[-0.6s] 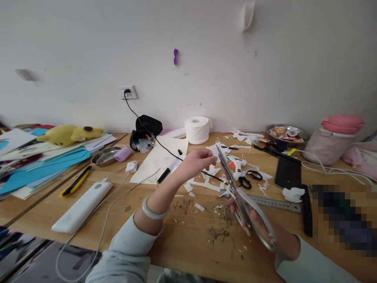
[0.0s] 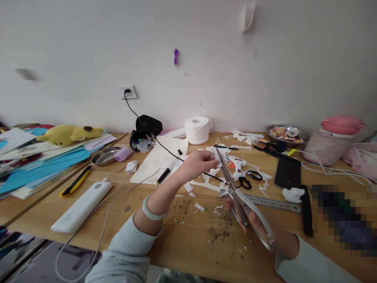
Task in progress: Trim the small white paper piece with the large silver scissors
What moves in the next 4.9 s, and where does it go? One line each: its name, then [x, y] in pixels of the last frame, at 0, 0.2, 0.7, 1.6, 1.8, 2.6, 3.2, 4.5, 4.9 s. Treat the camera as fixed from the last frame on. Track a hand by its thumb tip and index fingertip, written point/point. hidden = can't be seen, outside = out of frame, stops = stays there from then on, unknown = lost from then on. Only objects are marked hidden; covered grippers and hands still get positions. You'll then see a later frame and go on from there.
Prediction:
large silver scissors: [241, 200] [241, 201] [240, 200] [239, 196] [239, 196] [224, 197] stops
small white paper piece: [217, 160] [218, 161] [219, 162] [217, 154] [216, 153] [216, 149] [217, 150] [202, 174] [202, 173]
left hand: [220, 162]/[215, 169] [220, 162]/[215, 170] [220, 162]/[217, 169] [221, 159]/[212, 160] [217, 158]/[215, 159] [209, 149]/[213, 144] [211, 153]/[214, 144] [198, 176]/[202, 167] [197, 172]/[202, 169]
right hand: [249, 215]/[223, 201] [251, 215]/[223, 200] [249, 212]/[223, 203] [249, 212]/[228, 205] [249, 212]/[226, 206] [226, 209]/[230, 205] [227, 213]/[233, 208] [367, 233]/[358, 230] [356, 229]/[345, 226]

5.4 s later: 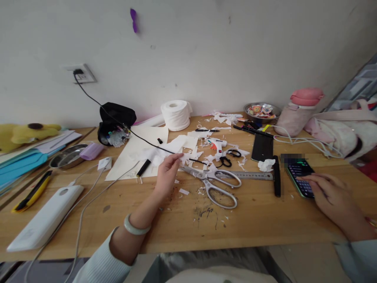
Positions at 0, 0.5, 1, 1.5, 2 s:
right hand: [310, 184]/[300, 179] [324, 185]/[315, 183] [324, 185]/[316, 185] [342, 186]/[334, 185] [338, 186]/[330, 187]

